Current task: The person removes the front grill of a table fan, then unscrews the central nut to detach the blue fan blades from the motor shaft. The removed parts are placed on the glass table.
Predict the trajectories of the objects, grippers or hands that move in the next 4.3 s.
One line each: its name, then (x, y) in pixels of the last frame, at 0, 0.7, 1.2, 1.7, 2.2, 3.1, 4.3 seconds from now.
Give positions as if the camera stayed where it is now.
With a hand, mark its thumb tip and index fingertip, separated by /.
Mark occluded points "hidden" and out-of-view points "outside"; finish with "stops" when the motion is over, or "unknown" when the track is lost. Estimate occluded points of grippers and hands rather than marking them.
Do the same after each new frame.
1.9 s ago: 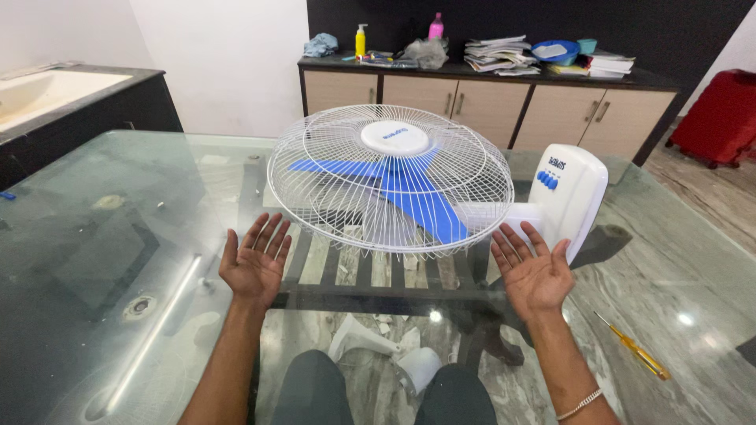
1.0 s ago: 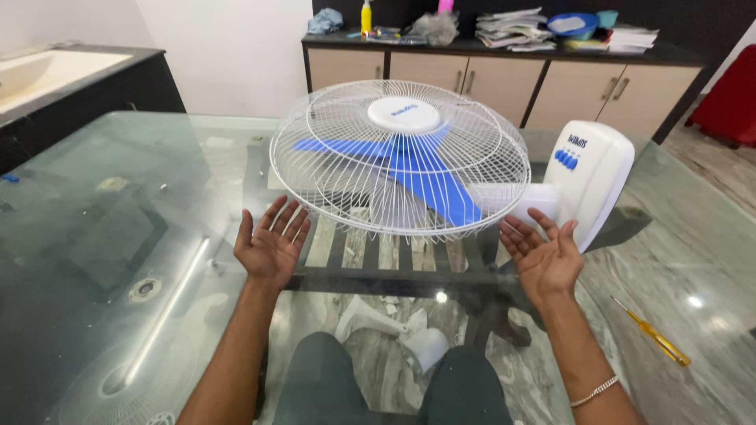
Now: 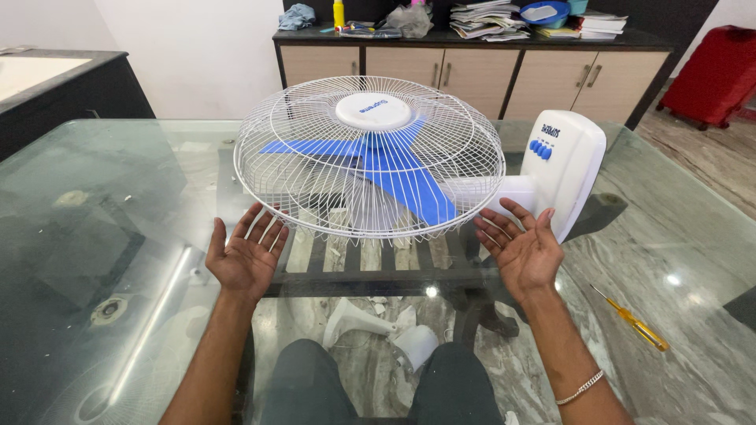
white wire front fan grill: (373, 117) (373, 117) (373, 117) (373, 122) (359, 119) (355, 120) (352, 126)
white table fan body with rear grill: (439, 190) (439, 190) (439, 190) (441, 193) (429, 191) (426, 192) (425, 198)
blue three-blade fan propeller: (383, 157) (383, 157) (383, 157) (383, 160) (370, 156) (367, 159) (361, 159)
left hand: (216, 219)/(260, 205) (216, 220)/(258, 207) (206, 154)/(217, 158) (229, 133)/(275, 133) (208, 139)/(256, 136) (203, 182)/(242, 162) (197, 120)/(210, 142)
right hand: (556, 210)/(502, 203) (517, 212)/(500, 214) (574, 190)/(615, 175) (547, 190)/(578, 169) (536, 187)/(565, 165) (530, 209)/(560, 191) (491, 130)/(485, 133)

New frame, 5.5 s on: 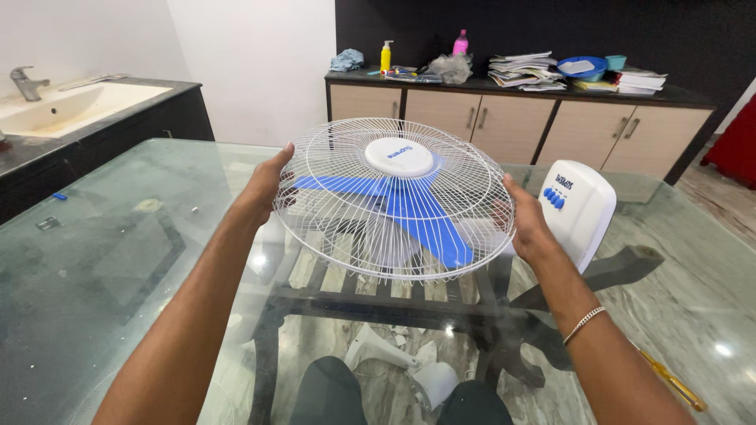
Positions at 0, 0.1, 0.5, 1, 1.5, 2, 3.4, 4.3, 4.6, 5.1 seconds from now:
white wire front fan grill: (399, 162) (398, 163) (401, 161) (398, 160) (402, 152) (414, 131) (343, 119) (165, 181) (130, 199) (93, 214)
left hand: (290, 145)/(303, 161) (289, 143)/(304, 160) (297, 145)/(304, 163) (294, 157)/(308, 174) (281, 141)/(305, 160) (281, 129)/(277, 116) (208, 120)/(229, 133) (107, 155)/(122, 159) (64, 155)/(96, 166) outside/(37, 191)
right hand: (509, 176)/(489, 185) (505, 176)/(488, 181) (489, 176)/(497, 203) (495, 164)/(507, 189) (508, 157)/(516, 168) (550, 159)/(550, 161) (511, 145)/(501, 140) (274, 191)/(268, 182) (240, 221)/(229, 209) (228, 254)/(210, 248)

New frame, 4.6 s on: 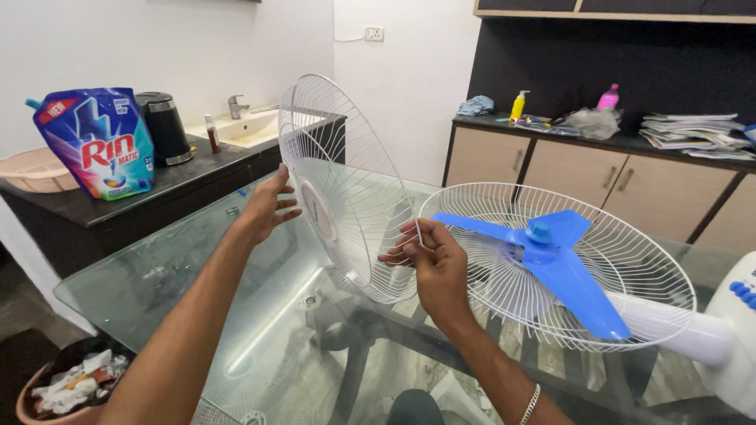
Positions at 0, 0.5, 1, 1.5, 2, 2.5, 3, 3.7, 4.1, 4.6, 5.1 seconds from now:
white wire front fan grill: (327, 210) (308, 219) (317, 244) (324, 255) (320, 260) (329, 260) stops
left hand: (282, 168)/(293, 178) (210, 179)/(255, 191) (205, 188)/(252, 201) (227, 224)/(238, 237) (229, 261)/(233, 257) (242, 264)/(249, 262) (241, 251)/(229, 249) (319, 239)/(302, 220) (354, 239)/(339, 223) (405, 207)/(399, 200) (441, 227)/(418, 209)
right hand: (408, 245)/(402, 233) (383, 270)/(372, 262) (386, 287)/(375, 283) (382, 296)/(375, 285) (378, 300)/(385, 281) (382, 298)/(395, 275) (387, 304)/(399, 279) (406, 313)/(418, 273) (440, 299)/(450, 255) (580, 224)/(594, 191) (742, 290)/outside

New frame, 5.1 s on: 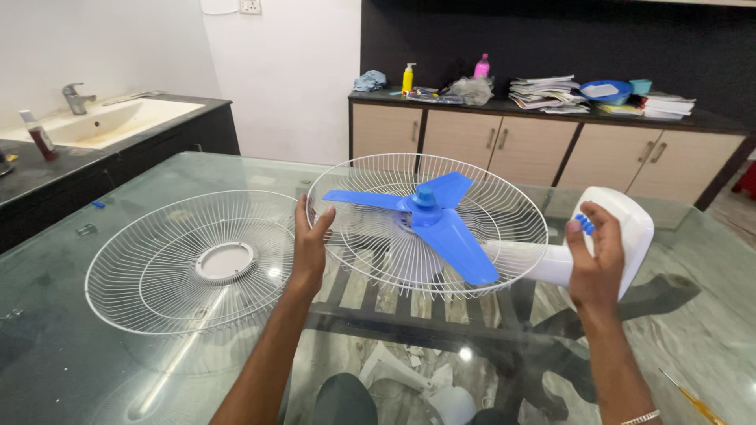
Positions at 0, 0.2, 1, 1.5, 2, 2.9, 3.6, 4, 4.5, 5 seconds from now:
white table fan body with rear grill: (482, 254) (483, 255) (488, 245) (483, 243) (486, 240) (482, 240) (485, 241) stops
blue three-blade fan propeller: (425, 209) (428, 213) (443, 210) (440, 214) (439, 217) (433, 220) (436, 222) stops
blue central blade nut: (424, 195) (427, 199) (442, 200) (439, 206) (438, 210) (432, 216) (434, 218) stops
left hand: (330, 210)/(306, 195) (335, 228)/(309, 203) (350, 245)/(325, 209) (347, 252)/(321, 219) (356, 255)/(320, 224) (353, 262)/(315, 231) (359, 259)/(318, 231) (367, 268)/(321, 235) (370, 271)/(325, 236) (364, 272)/(322, 237)
right hand: (572, 222)/(584, 206) (556, 246)/(573, 228) (562, 256)/(566, 236) (551, 262)/(561, 241) (542, 270)/(556, 248) (531, 277)/(528, 265) (608, 262)/(624, 252) (596, 279)/(627, 278) (600, 278)/(630, 279) (569, 267)/(609, 248)

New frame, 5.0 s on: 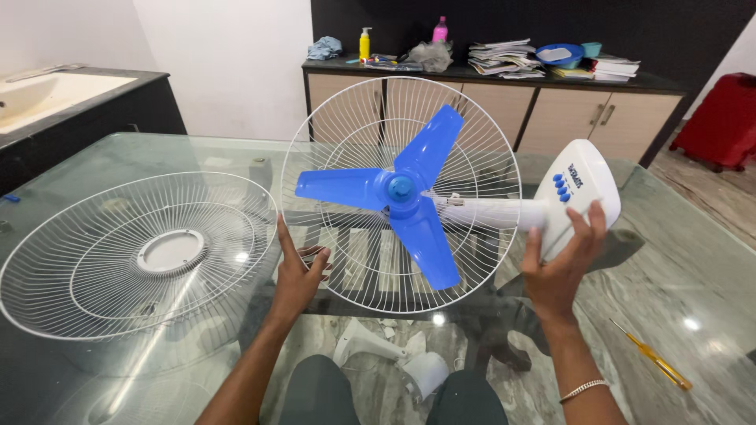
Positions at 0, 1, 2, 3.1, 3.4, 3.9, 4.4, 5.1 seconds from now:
left hand: (324, 252)/(275, 217) (327, 253)/(275, 221) (349, 261)/(322, 219) (406, 199)/(396, 172) (412, 200)/(403, 176) (407, 208)/(400, 184) (410, 209)/(401, 183) (410, 201)/(404, 182)
right hand: (533, 232)/(572, 211) (449, 272)/(460, 247) (476, 262)/(492, 233) (472, 267)/(485, 237) (486, 271)/(482, 238) (482, 286)/(477, 248) (482, 249)/(514, 211) (489, 253)/(519, 212)

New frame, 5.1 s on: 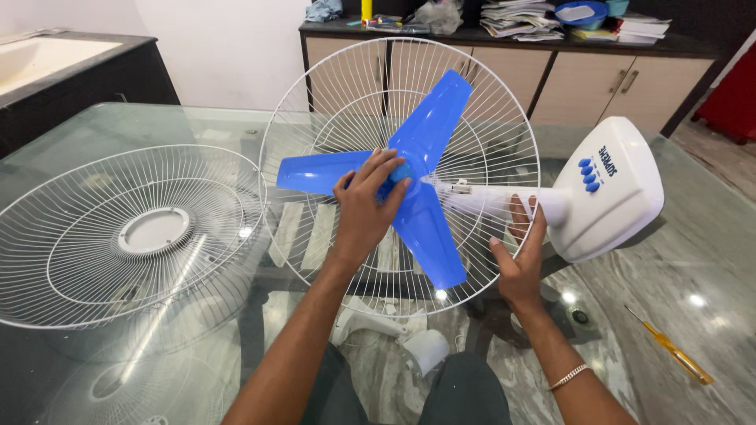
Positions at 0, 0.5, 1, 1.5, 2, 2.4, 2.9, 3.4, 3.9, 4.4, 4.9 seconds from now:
right hand: (495, 241)/(531, 196) (500, 244)/(532, 200) (500, 242)/(530, 201) (503, 242)/(534, 199) (503, 242)/(535, 199) (502, 241)/(534, 200) (502, 242)/(532, 200) (501, 242)/(532, 202) (523, 207)/(552, 173) (452, 159)/(421, 114) (452, 199)/(452, 143)

